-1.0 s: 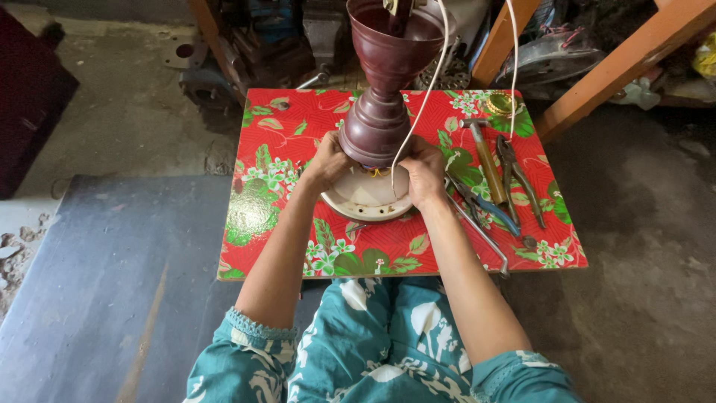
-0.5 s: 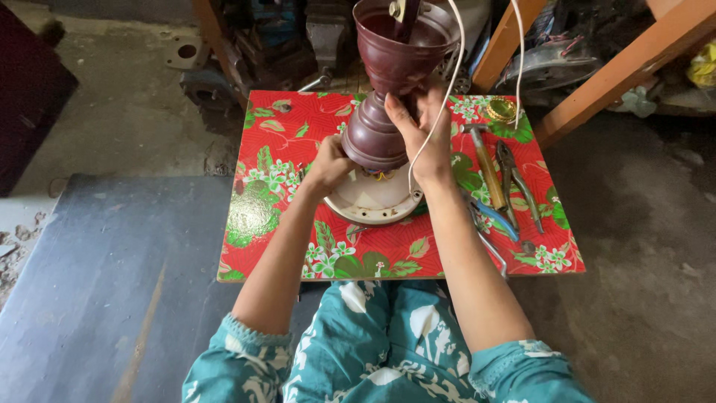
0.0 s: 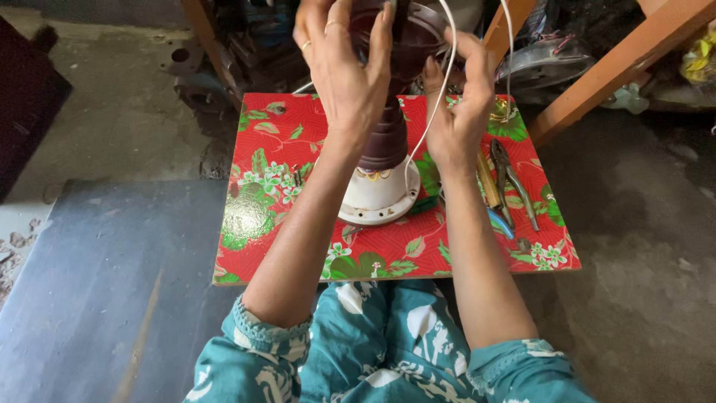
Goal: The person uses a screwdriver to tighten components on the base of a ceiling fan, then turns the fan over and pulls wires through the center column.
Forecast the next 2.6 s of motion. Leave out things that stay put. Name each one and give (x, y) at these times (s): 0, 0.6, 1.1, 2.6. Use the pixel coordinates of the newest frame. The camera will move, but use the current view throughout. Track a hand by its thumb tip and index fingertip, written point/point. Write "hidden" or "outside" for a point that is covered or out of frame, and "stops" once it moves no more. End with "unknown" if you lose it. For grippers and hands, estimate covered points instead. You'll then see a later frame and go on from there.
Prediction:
maroon and white ceiling fan assembly: (383, 134) (379, 122) (386, 120) (394, 127)
left hand: (383, 17)/outside (407, 135)/(351, 85) (421, 74)/(388, 59) (441, 135)/(450, 126)
right hand: (428, 58)/(448, 33) (403, 145)/(412, 125) (364, 221)/(394, 161) (356, 218)/(362, 199)

